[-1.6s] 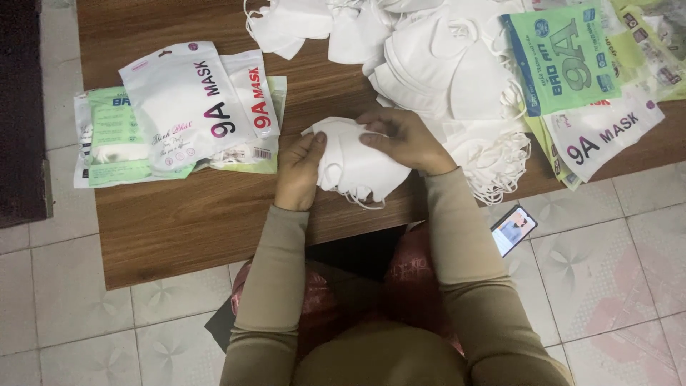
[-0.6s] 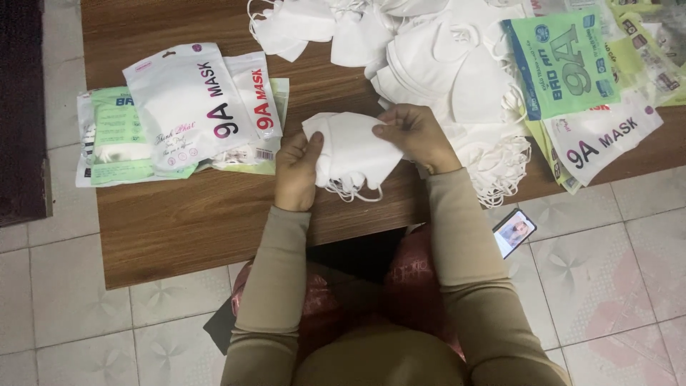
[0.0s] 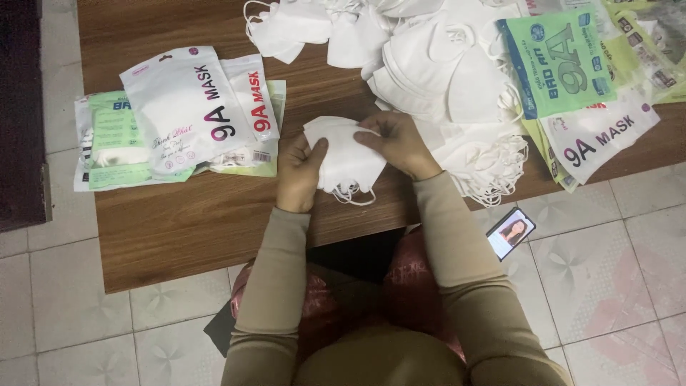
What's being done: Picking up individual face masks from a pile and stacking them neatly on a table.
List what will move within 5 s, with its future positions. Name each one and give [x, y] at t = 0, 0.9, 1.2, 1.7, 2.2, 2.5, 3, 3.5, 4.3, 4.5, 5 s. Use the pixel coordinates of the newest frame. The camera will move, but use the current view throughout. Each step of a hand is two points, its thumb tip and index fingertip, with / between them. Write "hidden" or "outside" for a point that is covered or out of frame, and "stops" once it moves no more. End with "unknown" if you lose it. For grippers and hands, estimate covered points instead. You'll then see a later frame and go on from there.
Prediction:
white folded face mask: hidden [475, 91] [422, 104] [342, 149] [341, 149] [341, 149] [341, 149] [341, 149] hidden hidden hidden
bunch of white face masks: [434, 66] [434, 66] [434, 66] [434, 66] [432, 55] [470, 61] [437, 112] [442, 107] [442, 107] hidden hidden
white folded face mask: hidden hidden hidden hidden hidden hidden hidden [458, 101] [350, 159] [348, 146] [348, 146]
left hand: [324, 133]/[328, 130] [316, 139]/[320, 128] [325, 136]/[328, 130] [309, 132]/[315, 129] [308, 130]/[312, 132] [311, 135]/[314, 132] [314, 137]/[313, 119] [319, 141]/[325, 129] [334, 138]/[334, 133] [327, 132]/[327, 125] [335, 133]/[336, 127]
right hand: [354, 134]/[357, 126] [478, 88]/[500, 67] [402, 109]/[411, 99] [354, 134]/[353, 133] [428, 96]/[430, 67] [490, 74]/[500, 52] [460, 105]/[482, 92] [474, 106]/[485, 94] [355, 135]/[358, 124] [448, 84]/[447, 77] [447, 100]/[486, 78]

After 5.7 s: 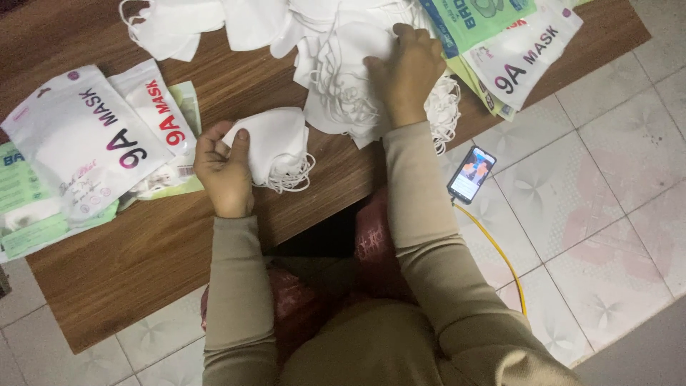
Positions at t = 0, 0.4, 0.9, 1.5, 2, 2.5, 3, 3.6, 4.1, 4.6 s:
stack of white face masks: [272, 149] [266, 150] [266, 158] [262, 158] [266, 158] [259, 155] [261, 156] [263, 162] [250, 160] [245, 160]
white folded face mask: [362, 56] [340, 77] [276, 124] [263, 128] [270, 146] [258, 141] [258, 141] hidden hidden hidden
white folded face mask: hidden hidden hidden hidden hidden [355, 61] [345, 73] [275, 127] [281, 114] [293, 153]
left hand: [242, 133]/[228, 126] [231, 133]/[224, 127] [219, 130]/[232, 130] [213, 134]/[232, 125] [212, 132]/[231, 128] [211, 134]/[222, 128] [217, 136]/[231, 142] [225, 126]/[237, 125] [205, 137]/[222, 138] [202, 135]/[219, 134]
right hand: [370, 60]/[395, 30] [352, 64]/[361, 46] [279, 107]/[281, 95] [271, 112]/[274, 101] [275, 122]/[275, 114] [359, 55]/[364, 39] [364, 53]/[368, 45] [288, 104]/[290, 93] [300, 83]/[295, 85] [287, 122]/[284, 117]

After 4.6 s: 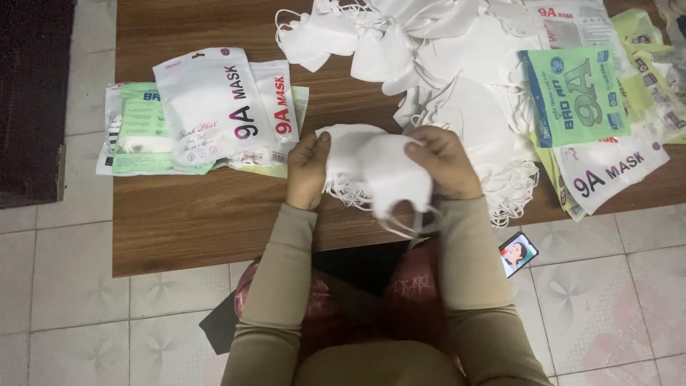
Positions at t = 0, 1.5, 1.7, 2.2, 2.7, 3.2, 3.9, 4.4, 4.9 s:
stack of white face masks: [345, 165] [359, 168] [357, 170] [357, 173] [359, 175] [358, 174] [354, 174] [357, 177] [364, 173]
white folded face mask: [394, 174] [359, 158] [359, 158] hidden hidden hidden hidden hidden hidden
white folded face mask: hidden [473, 108] [421, 129] [372, 158] [370, 158] [371, 163] [386, 172] [367, 169] [367, 162]
left hand: [323, 133]/[334, 138] [339, 146]/[345, 136] [336, 141]/[344, 136] [336, 140]/[346, 140] [334, 132]/[346, 139] [343, 140]/[353, 144] [336, 137]/[351, 147] [335, 138]/[343, 143] [330, 134]/[346, 143]
right hand: [402, 147]/[400, 143] [506, 107]/[514, 108] [462, 118]/[464, 112] [392, 141]/[393, 128] [391, 135]/[395, 127] [376, 147]/[382, 127] [394, 141]/[393, 133] [388, 147]/[382, 139] [387, 138]/[386, 130]

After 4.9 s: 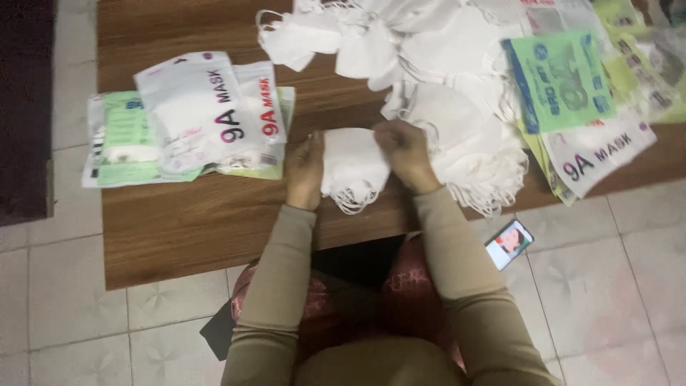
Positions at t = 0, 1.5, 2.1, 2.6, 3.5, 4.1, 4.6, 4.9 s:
white folded face mask: hidden [373, 141] [352, 152] [352, 152] hidden hidden hidden hidden
white folded face mask: hidden [465, 117] [443, 116] [390, 129] [349, 161] [351, 162] [352, 156] [352, 156]
white folded face mask: hidden hidden hidden hidden hidden [440, 127] [436, 124] [431, 104]
left hand: [316, 133]/[332, 140] [323, 132]/[330, 127] [325, 139]/[330, 131] [318, 134]/[328, 131] [345, 142]/[341, 130] [343, 154]/[335, 123] [330, 144]/[335, 136] [331, 140]/[333, 133]
right hand: [374, 133]/[372, 125] [406, 115]/[411, 111] [467, 121]/[486, 99] [425, 113]/[428, 108] [361, 132]/[355, 109] [349, 148]/[353, 130] [450, 130]/[473, 108] [459, 105]/[463, 99]

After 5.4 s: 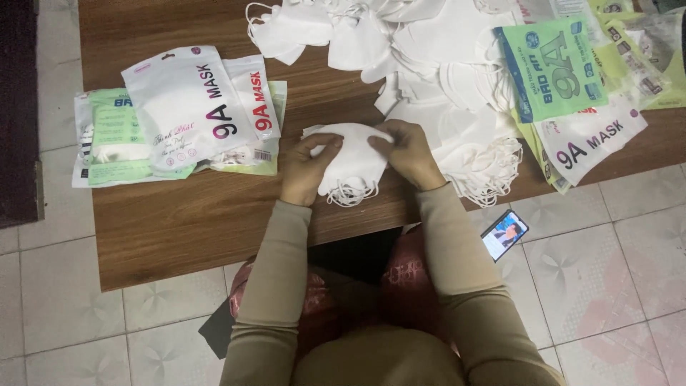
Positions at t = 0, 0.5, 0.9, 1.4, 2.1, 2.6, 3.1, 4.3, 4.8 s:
stack of white face masks: [347, 165] [336, 155] [335, 157] [330, 156] [290, 136] [312, 150] [316, 155] [318, 150] [327, 153]
white folded face mask: [352, 153] [332, 137] [332, 137] [332, 137] [287, 123] [312, 139] [316, 145] hidden hidden
small stack of white face masks: hidden hidden hidden hidden [341, 162] [374, 145] [381, 136] stops
white folded face mask: hidden hidden hidden hidden hidden hidden [381, 131] [337, 139] [337, 142]
left hand: [338, 138]/[335, 134] [300, 127]/[299, 122] [305, 130]/[305, 125] [298, 128]/[297, 122] [253, 123]/[252, 117] [286, 127]/[287, 122] [299, 130]/[300, 126] [289, 125]/[300, 124] [297, 124]/[306, 130]
right hand: [369, 137]/[369, 131] [399, 148]/[391, 133] [425, 171]/[422, 174] [481, 308]/[482, 311] [332, 205]/[331, 189] [371, 141]/[371, 120] [394, 120]/[401, 99] [368, 116]/[371, 111] [361, 114]/[366, 107]

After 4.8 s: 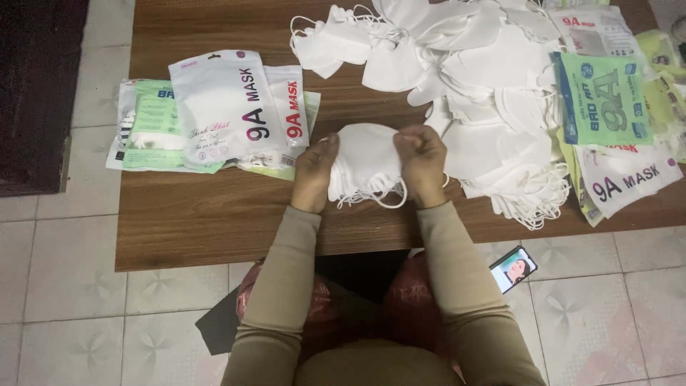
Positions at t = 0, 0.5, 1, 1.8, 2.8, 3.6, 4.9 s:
stack of white face masks: [359, 167] [352, 157] [351, 154] [361, 164] [343, 153] [358, 167] [413, 153]
small stack of white face masks: [423, 156] [423, 156] [423, 156] [423, 156] [423, 156] [423, 156] [447, 166]
white folded face mask: [370, 158] [357, 146] [356, 144] hidden hidden hidden hidden
white folded face mask: hidden [410, 146] [418, 125] [367, 154] [346, 143] hidden hidden
white folded face mask: hidden hidden hidden hidden [424, 130] [365, 158] hidden
left hand: [334, 135]/[341, 143] [323, 131]/[325, 132] [330, 133]/[336, 136] [347, 137]/[349, 138] [326, 135]/[329, 131] [347, 142]/[346, 142] [380, 138]/[386, 138]
right hand: [396, 134]/[402, 127] [412, 150]/[439, 123] [435, 115]/[446, 112] [378, 139]/[388, 129] [452, 119]/[455, 116] [379, 136]/[382, 131] [438, 134]/[443, 129]

